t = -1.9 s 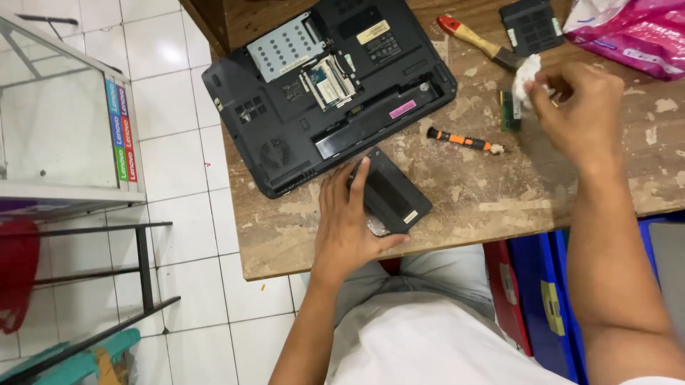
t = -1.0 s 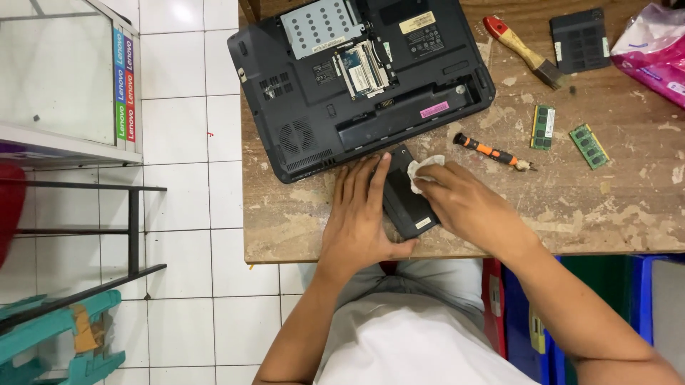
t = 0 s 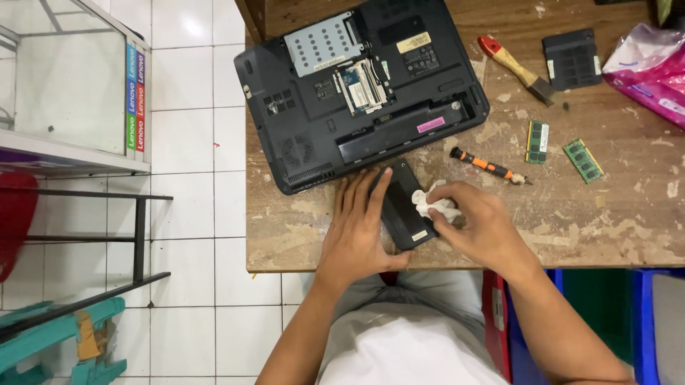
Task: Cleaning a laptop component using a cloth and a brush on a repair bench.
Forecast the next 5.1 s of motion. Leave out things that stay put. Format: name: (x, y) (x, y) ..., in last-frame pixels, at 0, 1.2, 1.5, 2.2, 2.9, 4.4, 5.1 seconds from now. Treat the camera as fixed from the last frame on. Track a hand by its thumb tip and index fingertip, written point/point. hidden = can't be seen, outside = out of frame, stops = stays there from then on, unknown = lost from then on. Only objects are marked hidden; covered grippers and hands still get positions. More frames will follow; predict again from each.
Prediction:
crumpled white cleaning wipe: (435, 203) (398, 184) (391, 203) (382, 179) (379, 187) (394, 216) (396, 219)
left hand: (411, 258)/(389, 168) (407, 261)/(388, 170) (407, 261)/(383, 169) (407, 258)/(375, 167) stops
right hand: (431, 213)/(427, 198) (400, 191)/(392, 185) (399, 217)/(395, 213) (389, 192)/(387, 190) (386, 187)/(383, 188) (404, 222)/(389, 213) (403, 223)/(388, 215)

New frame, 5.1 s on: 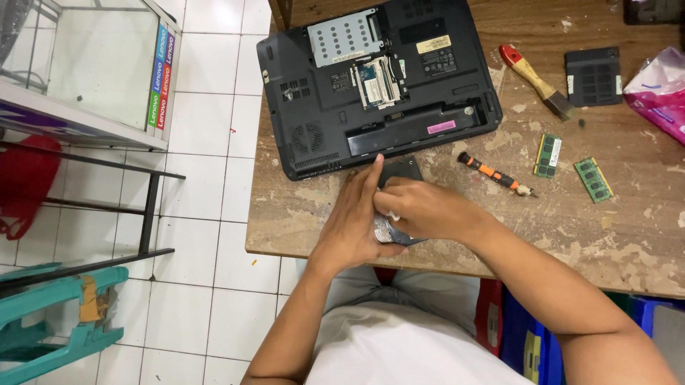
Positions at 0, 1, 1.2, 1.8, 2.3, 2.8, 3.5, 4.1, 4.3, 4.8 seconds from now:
crumpled white cleaning wipe: (394, 215) (393, 234) (397, 229) (398, 225) (385, 167) (417, 170) (425, 194) (433, 216) (430, 208) (436, 219)
right hand: (401, 220)/(387, 210) (403, 244)/(398, 240) (402, 234)/(398, 231) (404, 228)/(392, 220) (391, 192)/(384, 190) (426, 182)/(415, 171) (439, 205)/(423, 203) (444, 226)/(431, 226) (439, 214)/(416, 206) (438, 228)/(423, 224)

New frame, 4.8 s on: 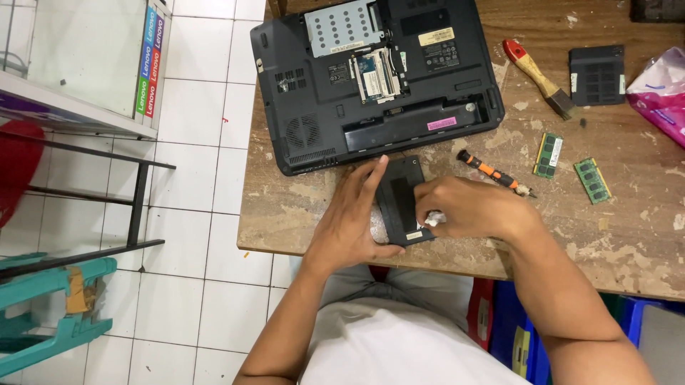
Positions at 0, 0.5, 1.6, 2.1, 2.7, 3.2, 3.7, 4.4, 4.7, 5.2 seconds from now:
crumpled white cleaning wipe: (433, 218) (420, 189) (410, 239) (406, 240) (414, 234) (443, 212) (428, 175) (427, 182) (426, 201) (422, 198)
left hand: (403, 255)/(386, 157) (402, 254)/(386, 158) (402, 254)/(385, 155) (398, 253)/(387, 159) (397, 252)/(388, 157) (395, 252)/(394, 163) (396, 248)/(390, 168) (387, 235)/(394, 166) (401, 228)/(392, 163) (401, 230)/(391, 165)
right hand: (436, 227)/(420, 223) (419, 197)/(411, 190) (415, 248)/(405, 240) (408, 250)/(400, 245) (423, 245)/(412, 236) (453, 227)/(438, 219) (431, 185)/(422, 172) (429, 188)/(419, 178) (431, 207)/(411, 198) (432, 206)/(412, 194)

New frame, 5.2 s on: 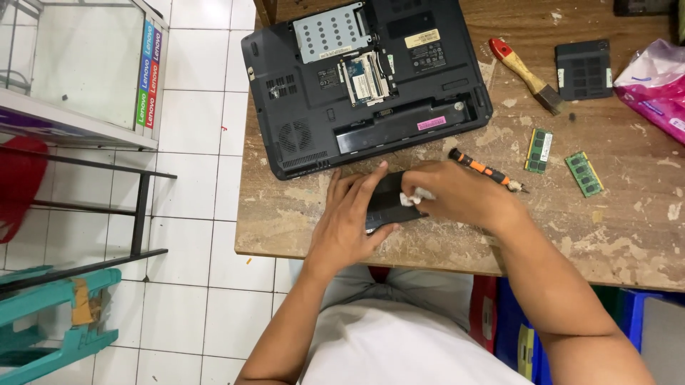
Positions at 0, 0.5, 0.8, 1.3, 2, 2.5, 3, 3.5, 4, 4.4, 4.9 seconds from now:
crumpled white cleaning wipe: (415, 197) (408, 185) (404, 181) (422, 205) (429, 176) (439, 161) (436, 164) (427, 171) (426, 180) (424, 193) (426, 185)
right hand: (425, 204)/(405, 193) (419, 194)/(403, 180) (411, 189)/(396, 170) (430, 209)/(413, 207) (433, 185)/(414, 173) (438, 171)/(432, 161) (432, 176)/(426, 165) (424, 179)/(416, 167) (429, 187)/(419, 178) (430, 201)/(414, 193) (424, 192)/(407, 182)

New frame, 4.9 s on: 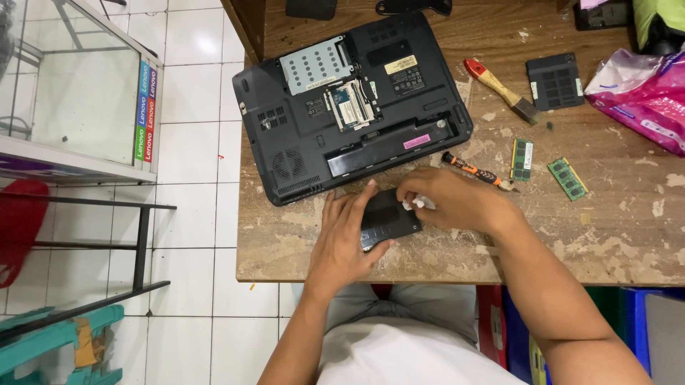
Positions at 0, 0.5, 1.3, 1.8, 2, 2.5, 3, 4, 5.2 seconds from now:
crumpled white cleaning wipe: (418, 202) (425, 210) (431, 233) (426, 231) (432, 229) (428, 226) (427, 231) (436, 209) (409, 204)
right hand: (417, 209)/(400, 200) (419, 207)/(407, 208) (420, 234)/(420, 226) (417, 227)/(417, 224) (423, 225)/(423, 220) (419, 221)/(414, 216) (419, 227)/(419, 222) (433, 202)/(429, 199) (410, 196)/(406, 195)

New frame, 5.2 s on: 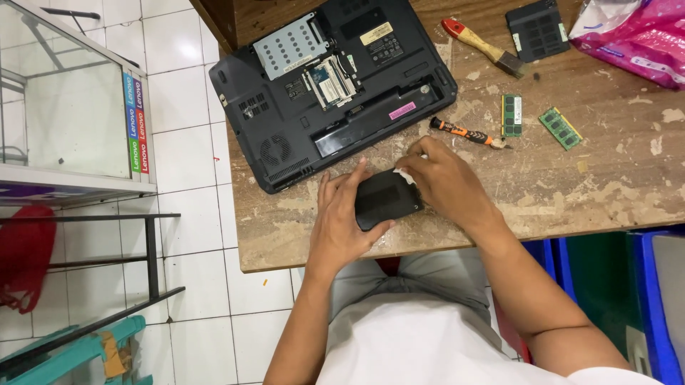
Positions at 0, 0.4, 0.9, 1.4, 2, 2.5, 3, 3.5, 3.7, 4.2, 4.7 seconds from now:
crumpled white cleaning wipe: (405, 175) (408, 172) (420, 186) (413, 188) (409, 194) (410, 188) (411, 196) (414, 195) (415, 195) (421, 187) (418, 189)
right hand: (405, 167)/(401, 167) (406, 164)/(402, 163) (416, 179)/(415, 175) (409, 183)/(404, 181) (406, 186)/(401, 187) (406, 180)/(402, 181) (407, 192)/(403, 192) (407, 194)/(403, 192) (408, 194)/(402, 191) (407, 184)/(404, 180) (405, 185)/(402, 182)

